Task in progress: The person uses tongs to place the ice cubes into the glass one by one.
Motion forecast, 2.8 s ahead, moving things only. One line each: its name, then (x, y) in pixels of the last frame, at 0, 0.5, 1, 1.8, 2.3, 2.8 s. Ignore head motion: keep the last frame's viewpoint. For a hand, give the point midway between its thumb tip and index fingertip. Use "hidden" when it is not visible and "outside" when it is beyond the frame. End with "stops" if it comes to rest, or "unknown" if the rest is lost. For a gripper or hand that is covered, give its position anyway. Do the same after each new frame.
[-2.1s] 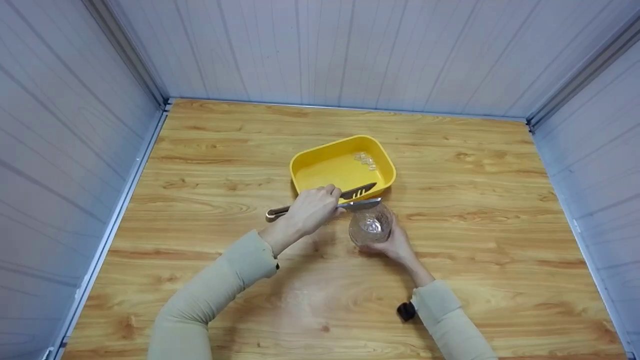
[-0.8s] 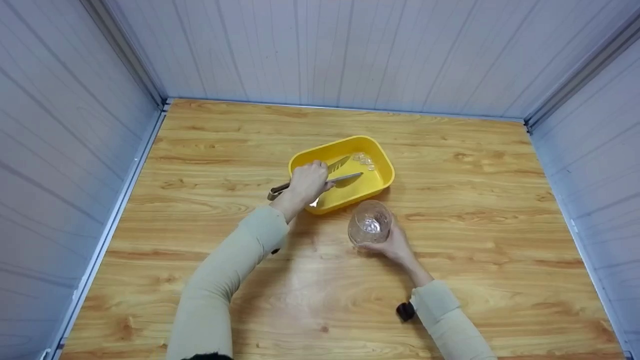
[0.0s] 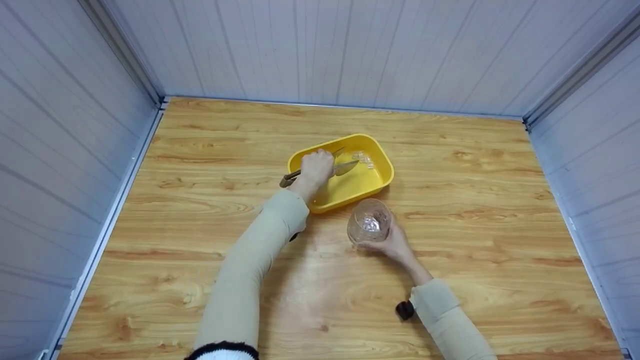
metal tongs: (319, 170) (322, 168) (326, 166) (333, 167) stops
left hand: (326, 163) (329, 158) (333, 156) (340, 155) stops

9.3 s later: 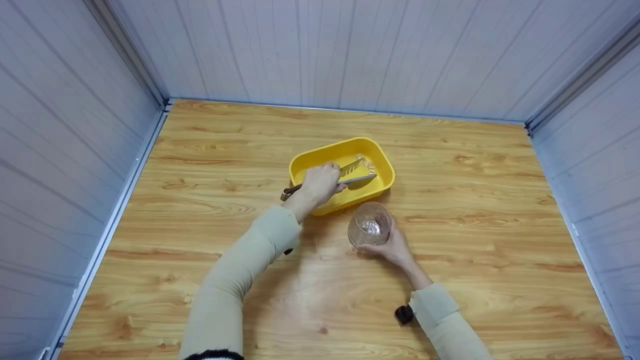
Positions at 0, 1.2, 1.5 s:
metal tongs: (328, 182) (338, 177) (339, 175)
left hand: (337, 179) (348, 178) (350, 176)

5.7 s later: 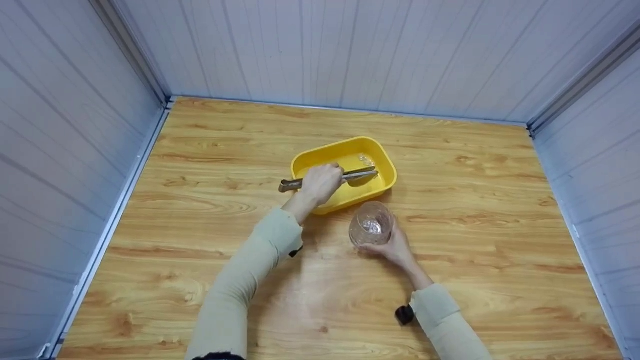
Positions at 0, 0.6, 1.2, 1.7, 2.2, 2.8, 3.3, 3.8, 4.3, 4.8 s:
metal tongs: (329, 179) (328, 190) (325, 201) (322, 205) (324, 203) (324, 185) (325, 176) (329, 174) (337, 174) (340, 172)
left hand: (339, 178) (339, 188) (337, 200) (336, 204) (337, 201) (335, 182) (336, 175) (340, 171) (347, 172) (350, 171)

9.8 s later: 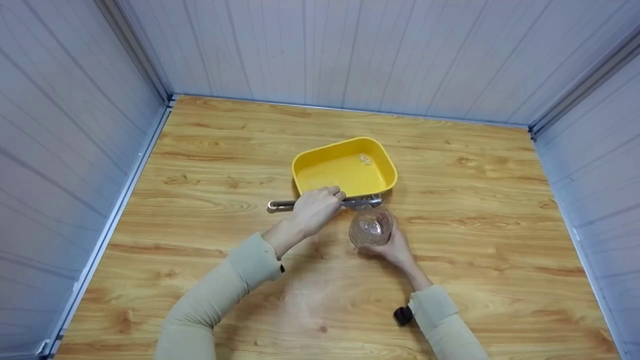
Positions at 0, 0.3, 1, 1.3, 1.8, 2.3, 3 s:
metal tongs: (325, 204) (324, 206) (325, 208) (324, 204) (322, 192) (324, 183) (331, 175)
left hand: (337, 202) (336, 205) (337, 207) (338, 203) (334, 186) (335, 177) (341, 172)

